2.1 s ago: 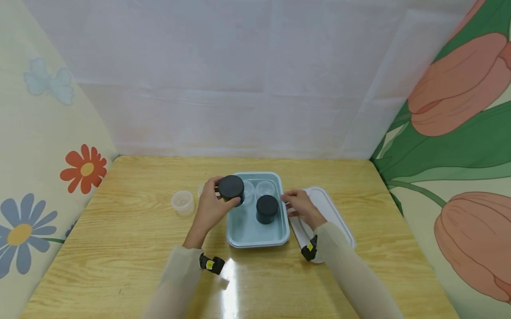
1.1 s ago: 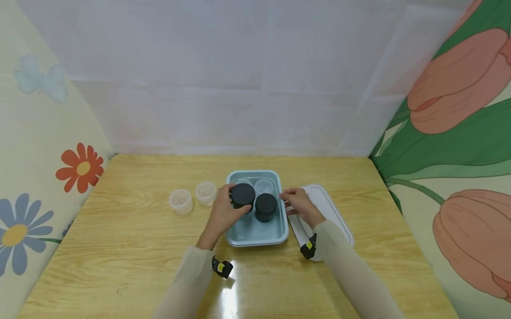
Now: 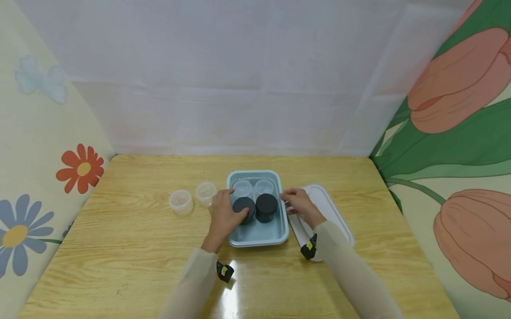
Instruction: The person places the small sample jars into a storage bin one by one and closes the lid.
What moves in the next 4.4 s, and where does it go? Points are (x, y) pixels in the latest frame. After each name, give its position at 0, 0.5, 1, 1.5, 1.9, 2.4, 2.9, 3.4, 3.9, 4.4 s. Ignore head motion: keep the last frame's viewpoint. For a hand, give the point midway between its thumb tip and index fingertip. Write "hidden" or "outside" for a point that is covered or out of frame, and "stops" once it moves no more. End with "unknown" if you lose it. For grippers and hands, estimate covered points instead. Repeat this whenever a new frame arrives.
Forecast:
small clear plastic jar: (180, 201) (180, 201) (180, 201) (180, 201) (180, 201) (180, 200) (180, 200) (182, 198) (188, 193) (208, 192)
left hand: (232, 199) (230, 199) (210, 195) (178, 194) (167, 196) (172, 198) (173, 199) (174, 198) (182, 192) (202, 191)

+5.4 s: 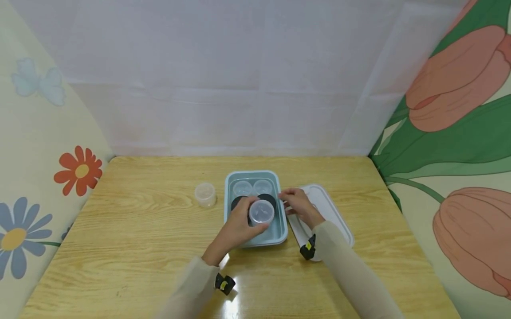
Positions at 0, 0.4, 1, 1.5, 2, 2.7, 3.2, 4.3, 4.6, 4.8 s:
small clear plastic jar: (261, 213) (265, 218) (268, 223) (270, 226) (267, 229) stops
left hand: (255, 213) (259, 218) (262, 224) (263, 225) (263, 225) (259, 225) (247, 218) (195, 198) (189, 196) (189, 194)

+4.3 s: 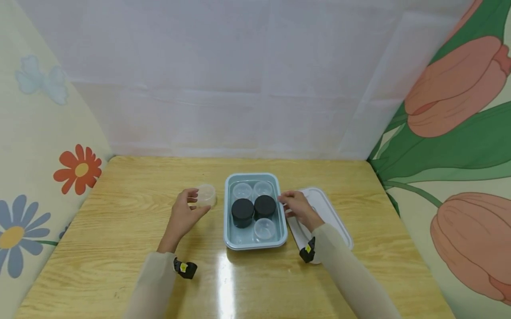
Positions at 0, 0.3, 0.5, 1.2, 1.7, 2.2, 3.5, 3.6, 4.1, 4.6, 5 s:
small clear plastic jar: (205, 196) (205, 196) (205, 196) (204, 193) (204, 193) (204, 190) (227, 205) (230, 207) (238, 216) (240, 221) (244, 223)
left hand: (195, 199) (189, 196) (189, 194) (197, 193) (196, 193) (197, 189) (221, 204) (224, 206) (233, 215) (233, 221) (237, 223)

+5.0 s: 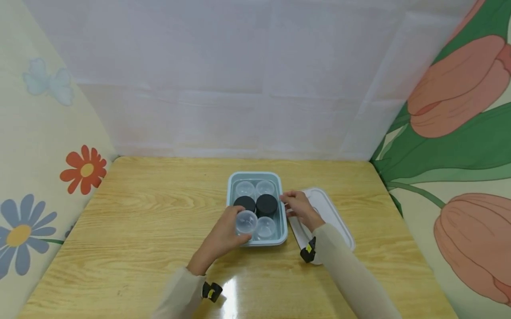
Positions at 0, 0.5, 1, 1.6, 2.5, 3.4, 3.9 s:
left hand: (239, 223) (239, 224) (240, 224) (236, 222) (214, 220) (216, 245) (239, 257)
right hand: (271, 197) (271, 196) (272, 196) (272, 196) (291, 195) (318, 204) (330, 207)

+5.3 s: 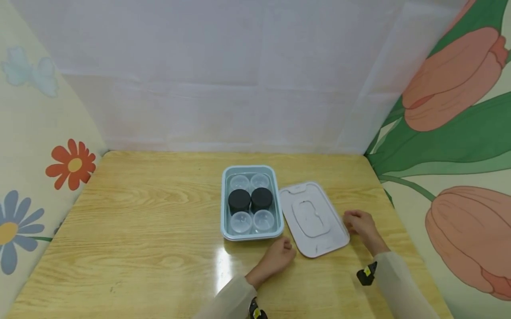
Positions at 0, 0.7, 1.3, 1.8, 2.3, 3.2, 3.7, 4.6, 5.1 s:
white storage bin lid: (313, 218) (313, 218) (317, 217) (320, 214) (317, 206) (300, 188) (291, 184) (283, 173) (282, 166)
left hand: (284, 246) (291, 247) (292, 240) (294, 239) (292, 232) (269, 213) (258, 209) (246, 201) (238, 187)
right hand: (337, 215) (338, 224) (339, 229) (343, 226) (337, 218) (322, 200) (314, 200) (307, 201) (304, 196)

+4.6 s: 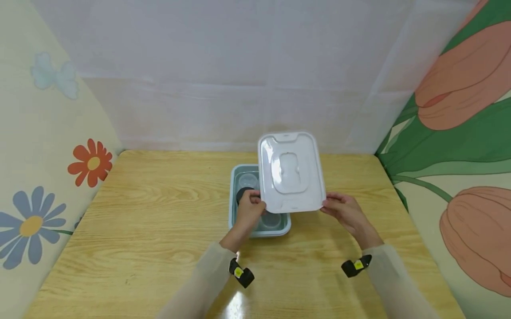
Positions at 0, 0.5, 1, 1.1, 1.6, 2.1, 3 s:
white storage bin lid: (291, 172) (290, 165) (290, 161) (288, 161) (286, 160) (285, 158) (278, 165)
left hand: (254, 199) (245, 185) (249, 175) (251, 172) (262, 150) (262, 147) (282, 127)
right hand: (314, 200) (311, 195) (310, 195) (309, 195) (306, 195) (304, 196) (300, 199)

